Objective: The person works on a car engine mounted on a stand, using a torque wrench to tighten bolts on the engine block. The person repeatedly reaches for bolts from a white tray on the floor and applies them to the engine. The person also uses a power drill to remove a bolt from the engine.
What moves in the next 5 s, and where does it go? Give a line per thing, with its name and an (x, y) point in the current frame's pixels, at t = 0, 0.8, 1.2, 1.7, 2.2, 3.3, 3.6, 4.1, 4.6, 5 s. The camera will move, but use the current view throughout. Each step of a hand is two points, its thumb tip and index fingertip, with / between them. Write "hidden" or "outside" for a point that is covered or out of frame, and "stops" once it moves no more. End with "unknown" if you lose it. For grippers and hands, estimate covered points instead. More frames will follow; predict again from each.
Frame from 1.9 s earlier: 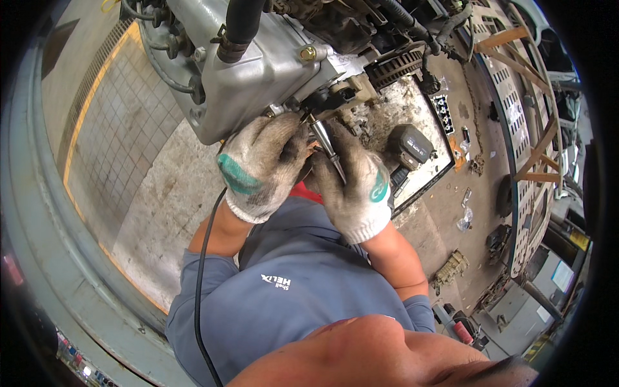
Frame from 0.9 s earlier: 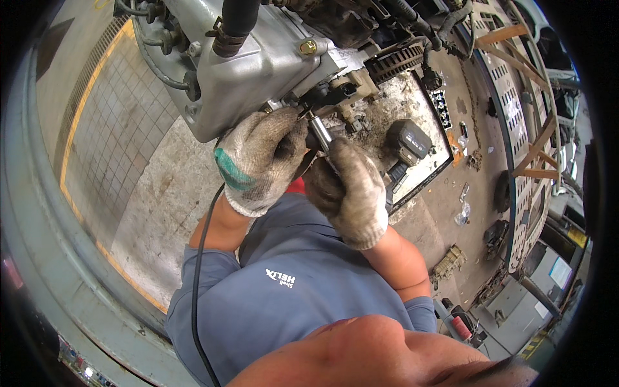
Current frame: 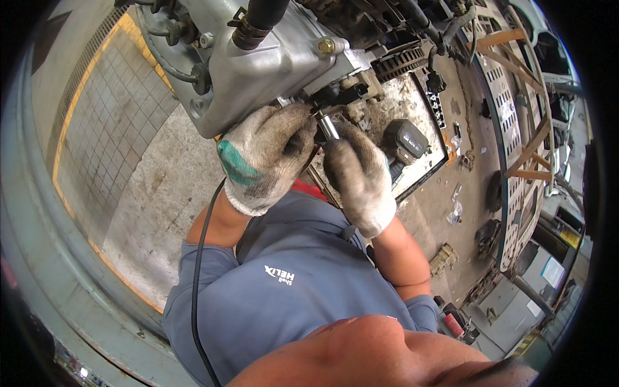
chrome socket with adapter bit: (330, 131) (329, 125) (336, 143) (338, 139) (338, 134) (336, 127) (353, 137) (355, 138) (364, 137) (365, 135)
left hand: (303, 127)/(305, 108) (307, 129)/(308, 110) (307, 131)/(310, 111) (307, 126)/(310, 110) (306, 124)/(308, 113) (313, 146)/(318, 124) (327, 135)/(346, 113) (334, 131)/(352, 118) (341, 129)/(359, 124) (349, 133)/(368, 126)
right hand: (330, 144)/(324, 132) (328, 141)/(332, 116) (331, 145)/(313, 137) (349, 128)/(329, 144) (339, 136)/(325, 126) (333, 143)/(339, 107) (344, 150)/(366, 113) (345, 151)/(366, 118) (353, 158)/(373, 131) (353, 154)/(372, 129)

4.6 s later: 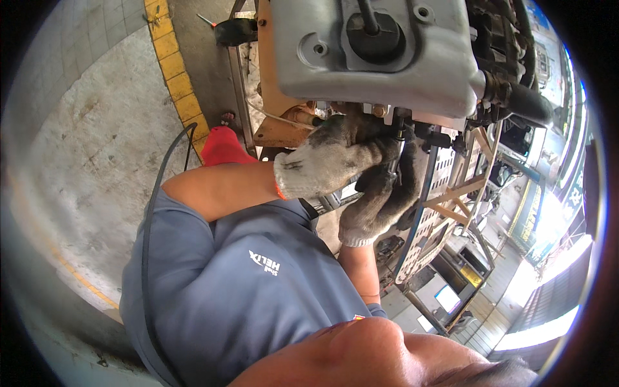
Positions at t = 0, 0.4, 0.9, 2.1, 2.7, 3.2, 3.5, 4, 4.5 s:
chrome socket with adapter bit: (397, 160) (401, 159) (391, 170) (394, 155) (393, 148) (389, 162) (389, 137) (391, 155) (386, 169)
left hand: (389, 146)/(396, 145) (395, 154)/(404, 152) (398, 154)/(403, 147) (396, 153)/(399, 151) (385, 157)/(393, 147) (391, 158)/(397, 142) (380, 146)/(388, 134) (385, 147)/(394, 132) (399, 144)/(403, 134)
right hand: (380, 173)/(397, 154) (381, 170)/(405, 155) (378, 173)/(389, 159) (385, 170)/(378, 159) (389, 161)/(392, 143) (380, 161)/(392, 148) (377, 159)/(384, 143) (389, 159)/(380, 142) (410, 147)/(385, 133)

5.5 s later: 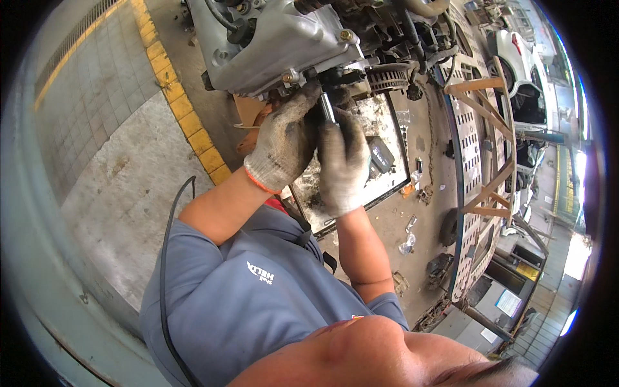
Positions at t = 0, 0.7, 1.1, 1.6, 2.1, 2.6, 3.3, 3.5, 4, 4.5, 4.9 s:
chrome socket with adapter bit: (328, 109) (324, 110) (323, 109) (322, 109) (343, 185) (394, 259) (396, 247) (417, 218) (455, 152) (470, 102) (468, 71)
left hand: (303, 95)/(321, 85) (297, 97)/(321, 87) (292, 116)/(304, 93) (296, 99)/(312, 84) (341, 173)/(346, 157) (467, 224)/(485, 204) (435, 206)/(427, 203) (449, 185)/(444, 183) (476, 125)/(473, 124) (469, 97)/(467, 100) (464, 62)/(463, 65)
right hand: (329, 127)/(332, 111) (321, 130)/(334, 106) (316, 132)/(336, 109) (312, 135)/(316, 118) (345, 203)/(350, 189) (397, 261)/(396, 255) (398, 247)/(396, 248) (399, 248)/(399, 250) (456, 153)/(452, 152) (470, 99)/(467, 100) (467, 68)/(466, 71)

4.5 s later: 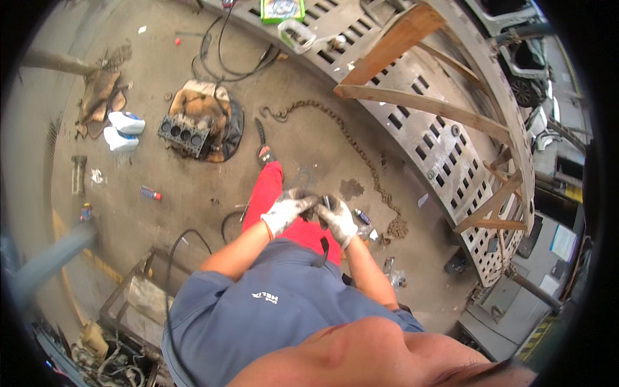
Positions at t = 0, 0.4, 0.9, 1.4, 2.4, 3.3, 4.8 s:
chrome socket with adapter bit: (326, 201) (299, 94) (308, 43) (302, 41) (294, 46) (299, 41) (302, 41)
left hand: (313, 201)/(316, 202) (268, 93)/(277, 93) (286, 38)/(292, 44) (283, 50)/(286, 54) (279, 61)/(280, 63) (266, 91)/(268, 91) (265, 99)/(269, 102)
right hand: (315, 207)/(317, 203) (288, 94)/(296, 97) (298, 44)/(303, 46) (296, 40)/(300, 43) (294, 45)/(293, 46) (297, 42)/(299, 41) (299, 42)/(303, 40)

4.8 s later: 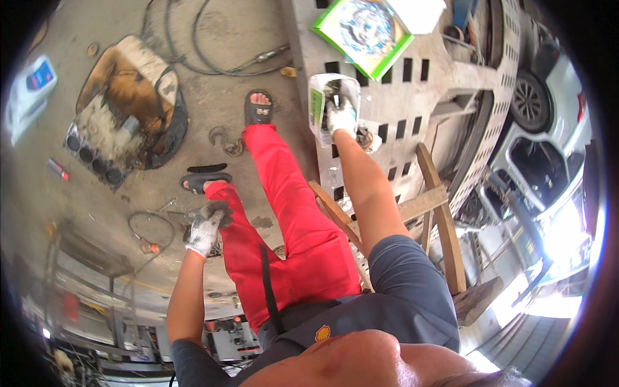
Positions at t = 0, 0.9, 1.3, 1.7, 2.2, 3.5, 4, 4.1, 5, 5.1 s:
chrome socket with adapter bit: (337, 101) (320, 94) (318, 113) (312, 158) (212, 289) (85, 315) (25, 252) (16, 229) hidden hidden
left hand: (220, 210)/(225, 206) (223, 201)/(228, 198) (225, 198)/(229, 195) (271, 168)/(276, 162) (200, 316)/(203, 308) (121, 345)/(119, 340) (72, 330)/(68, 325) (64, 328)/(60, 324) unknown
right hand: (331, 102)/(340, 96) (321, 96)/(320, 88) (330, 103)/(339, 98) (295, 164)/(299, 152) (213, 296)/(201, 282) (88, 321)/(88, 310) (31, 255)/(28, 251) (20, 233)/(19, 228) unknown

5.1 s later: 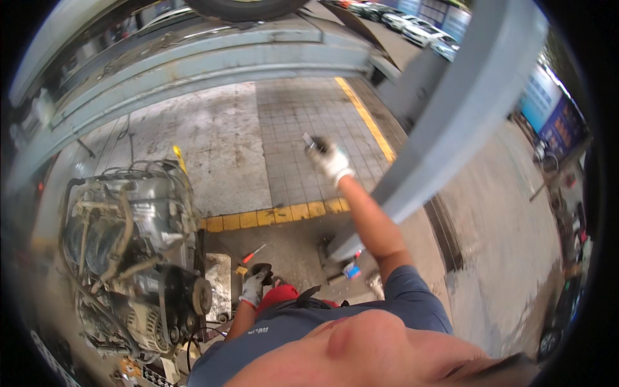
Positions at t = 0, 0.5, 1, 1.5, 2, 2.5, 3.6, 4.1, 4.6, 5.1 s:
chrome socket with adapter bit: (309, 141) (277, 20) hidden hidden hidden hidden hidden hidden hidden hidden
long ratchet wrench with black grip: hidden (219, 31) (214, 32) (208, 32) (209, 168) outside outside outside (65, 328) (52, 253)
left hand: (265, 271)/(267, 268) (233, 256)/(234, 254) (243, 224)/(245, 226) (231, 231)/(232, 230) (228, 307)/(218, 300) outside unknown
right hand: (306, 150)/(309, 140) (282, 22)/(282, 16) (249, 28)/(233, 23) (240, 29)/(231, 20) (216, 27)/(207, 11) (264, 360)/(257, 365) outside outside/(119, 385) (69, 329)/(70, 323) (59, 269)/(60, 262)

